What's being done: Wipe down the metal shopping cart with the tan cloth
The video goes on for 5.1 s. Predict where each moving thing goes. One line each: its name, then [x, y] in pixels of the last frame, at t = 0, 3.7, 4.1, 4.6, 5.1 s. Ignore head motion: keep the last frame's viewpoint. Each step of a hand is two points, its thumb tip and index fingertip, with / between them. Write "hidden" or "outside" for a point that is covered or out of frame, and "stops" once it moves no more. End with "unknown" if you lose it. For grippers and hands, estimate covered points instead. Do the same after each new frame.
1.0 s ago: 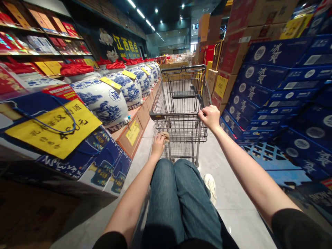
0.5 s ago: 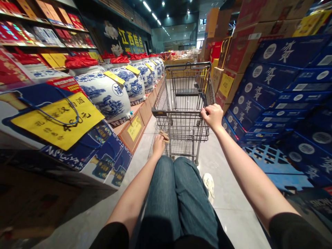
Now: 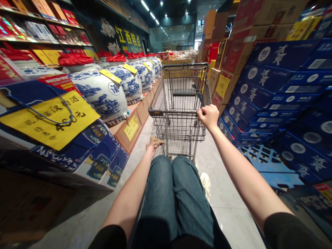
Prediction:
tan cloth: [155, 142] [183, 144] [158, 107] [169, 119] [170, 128]
left hand: [156, 138]/[156, 139] [180, 137]/[180, 137] [159, 124]/[163, 112] [162, 128]/[170, 120] [166, 138]/[174, 131]

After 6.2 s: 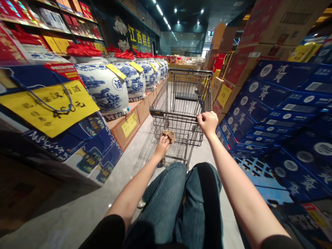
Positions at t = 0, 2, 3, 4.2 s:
tan cloth: [169, 136] [180, 119] [182, 135] [188, 145]
left hand: [168, 145]/[171, 143] [179, 127]/[184, 124] [180, 142]/[185, 139] [191, 144]/[192, 143]

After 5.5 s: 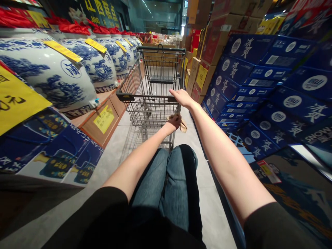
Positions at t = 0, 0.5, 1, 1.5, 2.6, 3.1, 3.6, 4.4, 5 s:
tan cloth: hidden [150, 125] [142, 121] [138, 114] [144, 123] [153, 125] [174, 124] [180, 118] [179, 118]
right hand: [169, 90]/[171, 100] [173, 93]/[174, 101] [172, 94]/[174, 102] [173, 94]/[173, 102] [168, 125]/[178, 115] [170, 127]/[178, 118] [173, 122]/[173, 118] [179, 121]/[177, 118] [175, 125]/[172, 123]

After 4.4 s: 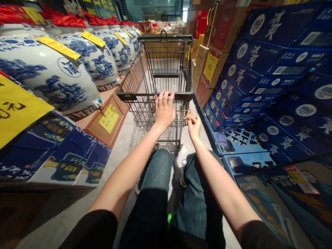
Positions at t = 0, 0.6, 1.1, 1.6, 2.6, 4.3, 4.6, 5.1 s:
tan cloth: [190, 117] [189, 118] [189, 122] [188, 126] [166, 89] [108, 100] [136, 97] [138, 99]
metal shopping cart: [160, 86] [158, 88] [156, 88] [156, 87] [144, 86] [156, 93] [153, 91] [150, 90]
left hand: [171, 110]/[174, 94] [169, 109]/[174, 95] [169, 109]/[173, 95] [187, 98]/[182, 97] [154, 101]/[157, 106] [89, 94]/[103, 105] [90, 98]/[102, 102] [92, 98]/[106, 103]
right hand: [189, 121]/[186, 117] [184, 125]/[181, 123] unknown

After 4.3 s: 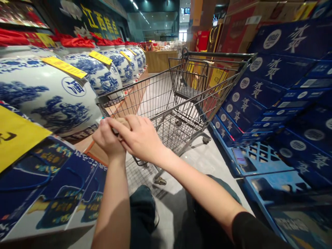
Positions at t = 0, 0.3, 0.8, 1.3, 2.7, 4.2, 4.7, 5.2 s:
tan cloth: [121, 124] [153, 117] [156, 120] [161, 122] [145, 123] [123, 130] [144, 125] [158, 121]
metal shopping cart: [174, 111] [171, 109] [167, 109] [166, 111] [182, 122] [182, 119] [180, 118] [179, 117]
left hand: [100, 119]/[115, 130] [101, 124]/[114, 127] [104, 124]/[119, 128] [98, 128]/[115, 132] [99, 126]/[105, 120] [98, 129]/[109, 128] [85, 132]/[111, 127] [120, 119]/[127, 131]
right hand: [121, 135]/[112, 123] [149, 119]/[145, 115] [154, 118]/[151, 119] [161, 118]/[158, 118] [139, 132]/[136, 129] [118, 142]/[116, 134] [137, 134]/[133, 132] [159, 128]/[152, 127]

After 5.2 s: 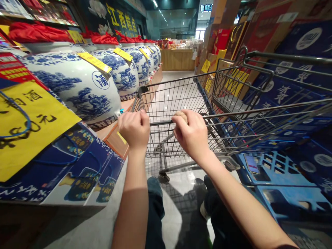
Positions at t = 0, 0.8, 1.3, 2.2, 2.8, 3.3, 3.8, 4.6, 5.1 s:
tan cloth: [179, 116] [183, 114] [199, 114] [223, 106] [207, 108] [195, 109] [195, 109] [199, 107] [205, 107]
metal shopping cart: [200, 114] [209, 114] [210, 113] [217, 115] [214, 113] [215, 113] [207, 111] stops
left hand: [145, 111]/[148, 123] [164, 114]/[163, 124] [164, 115]/[162, 126] [163, 111]/[161, 120] [162, 112]/[161, 121] [160, 111]/[158, 121] stops
right hand: [180, 123]/[172, 121] [189, 123]/[181, 120] [206, 121]/[198, 120] [219, 116]/[211, 107] [208, 121]/[198, 110] [196, 117]/[188, 110] [192, 119]/[185, 113] [199, 119]/[188, 112] [206, 112]/[200, 98]

